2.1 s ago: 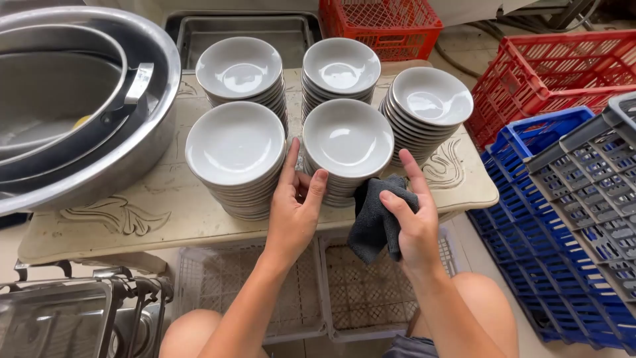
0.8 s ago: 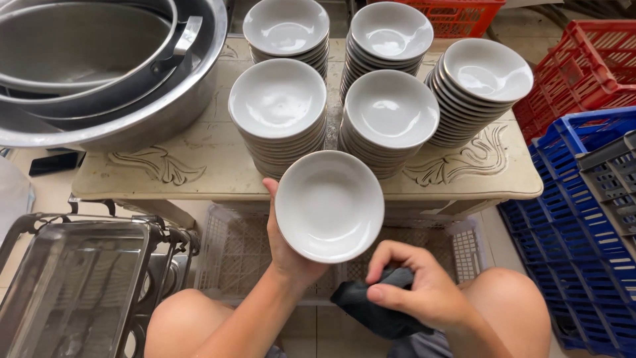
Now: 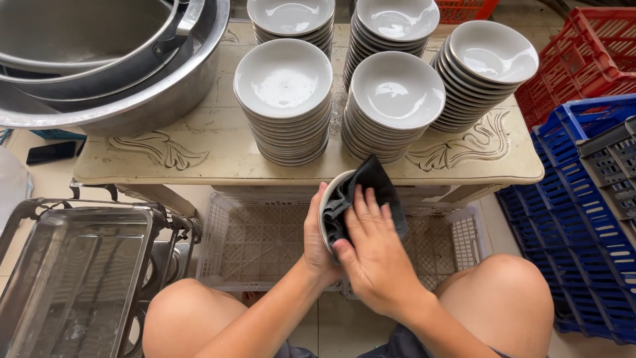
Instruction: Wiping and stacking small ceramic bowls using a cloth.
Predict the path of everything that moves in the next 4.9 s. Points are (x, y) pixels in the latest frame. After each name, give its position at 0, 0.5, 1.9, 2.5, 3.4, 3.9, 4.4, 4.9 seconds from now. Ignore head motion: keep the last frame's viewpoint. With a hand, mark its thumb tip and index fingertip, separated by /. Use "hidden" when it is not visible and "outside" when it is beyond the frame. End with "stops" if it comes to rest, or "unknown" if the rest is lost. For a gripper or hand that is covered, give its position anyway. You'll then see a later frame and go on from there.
small white ceramic bowl: (348, 212) (336, 209) (334, 206) (349, 213) (335, 207) (329, 205) (326, 202) (336, 213)
dark grey cloth: (364, 201) (354, 194) (345, 223) (334, 236) (353, 220) (350, 204) (339, 219) (344, 228)
left hand: (318, 188)/(356, 186) (310, 177)/(343, 169) (319, 180)/(349, 178) (313, 189)/(336, 189) (309, 177)/(334, 178) (297, 172)/(322, 176) (317, 180)/(337, 191) (306, 178)/(332, 187)
right hand: (338, 243)/(345, 199) (334, 243)/(348, 192) (329, 280)/(313, 236) (316, 281)/(295, 246) (341, 246)/(340, 200) (340, 234)/(330, 206) (334, 255)/(310, 225) (335, 258)/(312, 232)

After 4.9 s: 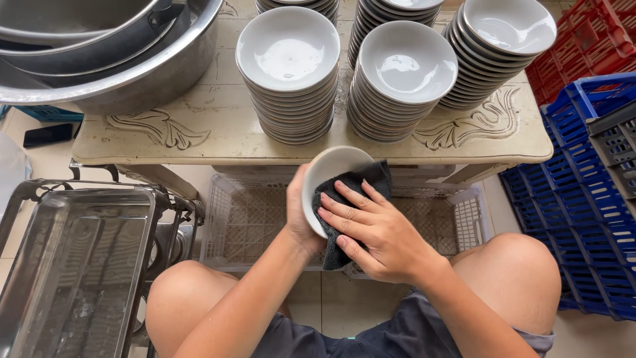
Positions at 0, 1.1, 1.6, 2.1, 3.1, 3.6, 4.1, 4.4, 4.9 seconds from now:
small white ceramic bowl: (341, 192) (347, 196) (330, 182) (328, 182) (328, 182) (324, 179) (346, 195) (339, 201) (337, 192)
dark grey cloth: (350, 207) (341, 218) (334, 214) (344, 191) (343, 200) (343, 191) (353, 192) stops
left hand: (310, 156)/(337, 166) (321, 165)/(349, 171) (299, 157)/(321, 158) (290, 150)/(315, 153) (309, 155)/(337, 160) (288, 150)/(314, 150) (321, 156)/(347, 163) (332, 163)/(352, 174) (316, 158)/(345, 156)
right hand: (340, 237)/(316, 211) (333, 236)/(324, 186) (332, 240)/(314, 198) (341, 229)/(327, 193) (343, 238)/(320, 205) (347, 220)/(334, 179) (346, 211)/(356, 159) (335, 219)/(348, 163) (342, 219)/(351, 166)

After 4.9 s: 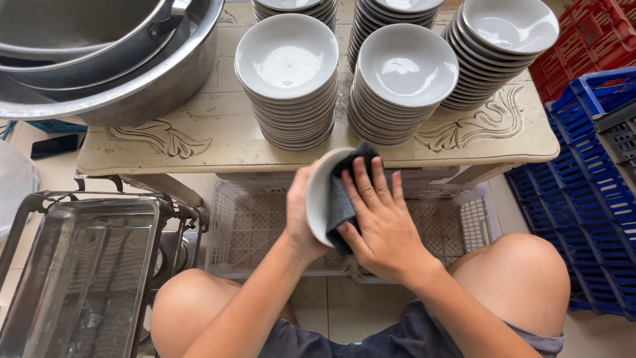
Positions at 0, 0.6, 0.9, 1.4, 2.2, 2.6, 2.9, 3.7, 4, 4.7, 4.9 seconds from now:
small white ceramic bowl: (336, 197) (324, 185) (337, 188) (370, 203) (346, 210) (337, 197) (347, 211) (347, 201) (335, 200) (336, 203) (341, 208)
dark grey cloth: (350, 197) (337, 208) (337, 233) (409, 202) (366, 196) (344, 208) (348, 208) (341, 208) (358, 198) (365, 199) (363, 201)
left hand: (313, 163)/(343, 161) (290, 164)/(316, 159) (311, 179)/(327, 158) (402, 246)/(386, 181) (320, 172)/(360, 172) (305, 156)/(353, 144) (330, 174)/(361, 167) (308, 165)/(357, 153) (300, 152)/(353, 147) (297, 163)/(343, 157) (306, 167)/(352, 163)
right hand: (341, 224)/(349, 171) (328, 250)/(326, 193) (333, 255)/(329, 197) (417, 175)/(400, 182) (365, 205)/(351, 166) (356, 251)/(325, 210) (353, 206)/(341, 166) (326, 226)/(320, 188) (366, 204)/(363, 155) (379, 188)/(373, 151) (377, 188)/(367, 152)

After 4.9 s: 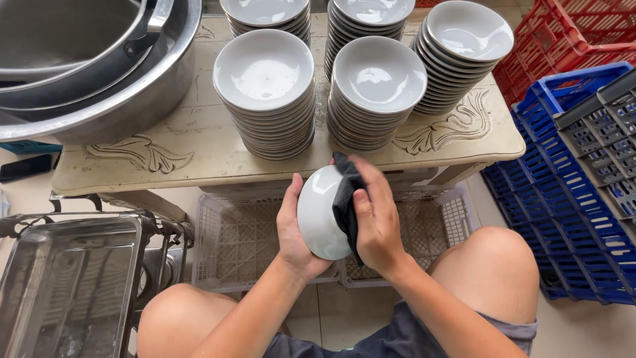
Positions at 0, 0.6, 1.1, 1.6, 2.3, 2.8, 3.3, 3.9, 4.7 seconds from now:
small white ceramic bowl: (328, 212) (319, 211) (312, 204) (314, 203) (306, 212) (302, 221) (282, 225) (302, 216) (305, 213)
dark grey cloth: (349, 204) (341, 200) (328, 208) (314, 217) (338, 207) (332, 221) (309, 238) (321, 234) (317, 238)
left hand: (292, 173)/(337, 168) (292, 164)/(338, 170) (277, 167)/(319, 150) (284, 171)/(318, 156) (292, 205)/(287, 217) (292, 255)/(288, 249) (331, 277)/(324, 280) (283, 229)/(284, 219) (299, 234)/(292, 225)
right hand: (361, 191)/(351, 157) (345, 203)/(340, 160) (331, 229)/(329, 177) (305, 238)/(298, 202) (334, 197)/(341, 203) (325, 207)/(337, 214) (296, 227)/(316, 224) (311, 222)/(330, 222) (312, 223)/(325, 231)

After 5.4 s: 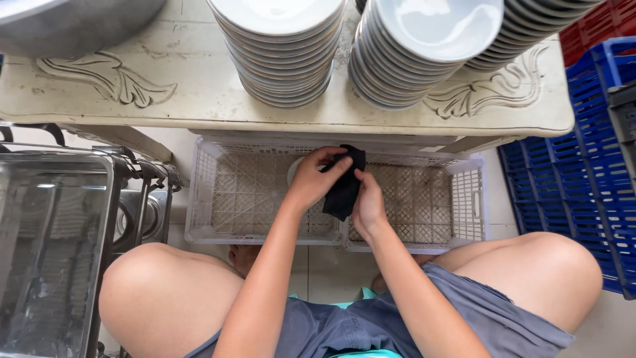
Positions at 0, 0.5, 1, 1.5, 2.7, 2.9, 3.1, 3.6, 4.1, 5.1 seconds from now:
dark grey cloth: (344, 181) (385, 188) (397, 182) (376, 183) (415, 185) (415, 177) (405, 177) (386, 177) (389, 226) (429, 221)
left hand: (349, 160)/(345, 152) (392, 162)/(398, 163) (363, 160)/(367, 156) (355, 141)/(360, 136) (375, 172)/(381, 134) (407, 228)/(419, 161) (399, 174)/(402, 165) (361, 169)/(378, 177) (399, 183)/(404, 181) (416, 210)/(426, 183)
right hand: (359, 170)/(349, 164) (397, 202)/(411, 136) (419, 192)/(436, 177) (411, 170)/(422, 138) (464, 164)/(457, 143) (453, 171)/(451, 135) (439, 183)/(464, 119) (398, 189)/(392, 167) (429, 224)/(435, 229) (437, 179)/(431, 199)

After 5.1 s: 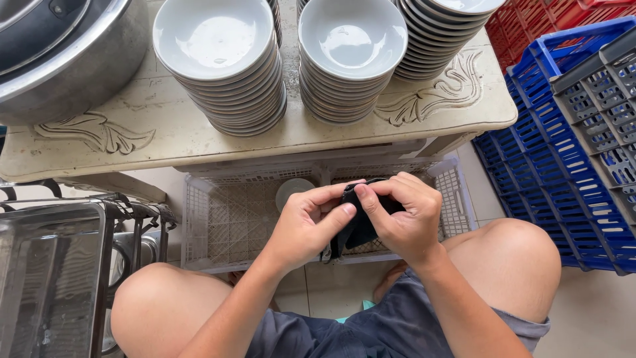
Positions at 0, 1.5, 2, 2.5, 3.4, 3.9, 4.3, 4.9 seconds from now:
dark grey cloth: (364, 217) (343, 222) (333, 216) (362, 191) (337, 194) (335, 190) (339, 186) (344, 183)
left hand: (353, 209)/(361, 186) (304, 184)/(326, 193) (272, 161)/(298, 158) (326, 192)/(310, 155) (301, 169)/(300, 152) (303, 172)/(312, 166) (309, 177)/(311, 166) (315, 186)/(315, 163)
right hand: (360, 181)/(360, 198) (414, 239)/(377, 162) (372, 257)/(346, 232) (376, 200)/(363, 169) (377, 186)/(387, 170) (377, 176)/(386, 171) (373, 188)/(381, 172) (380, 173)/(383, 157)

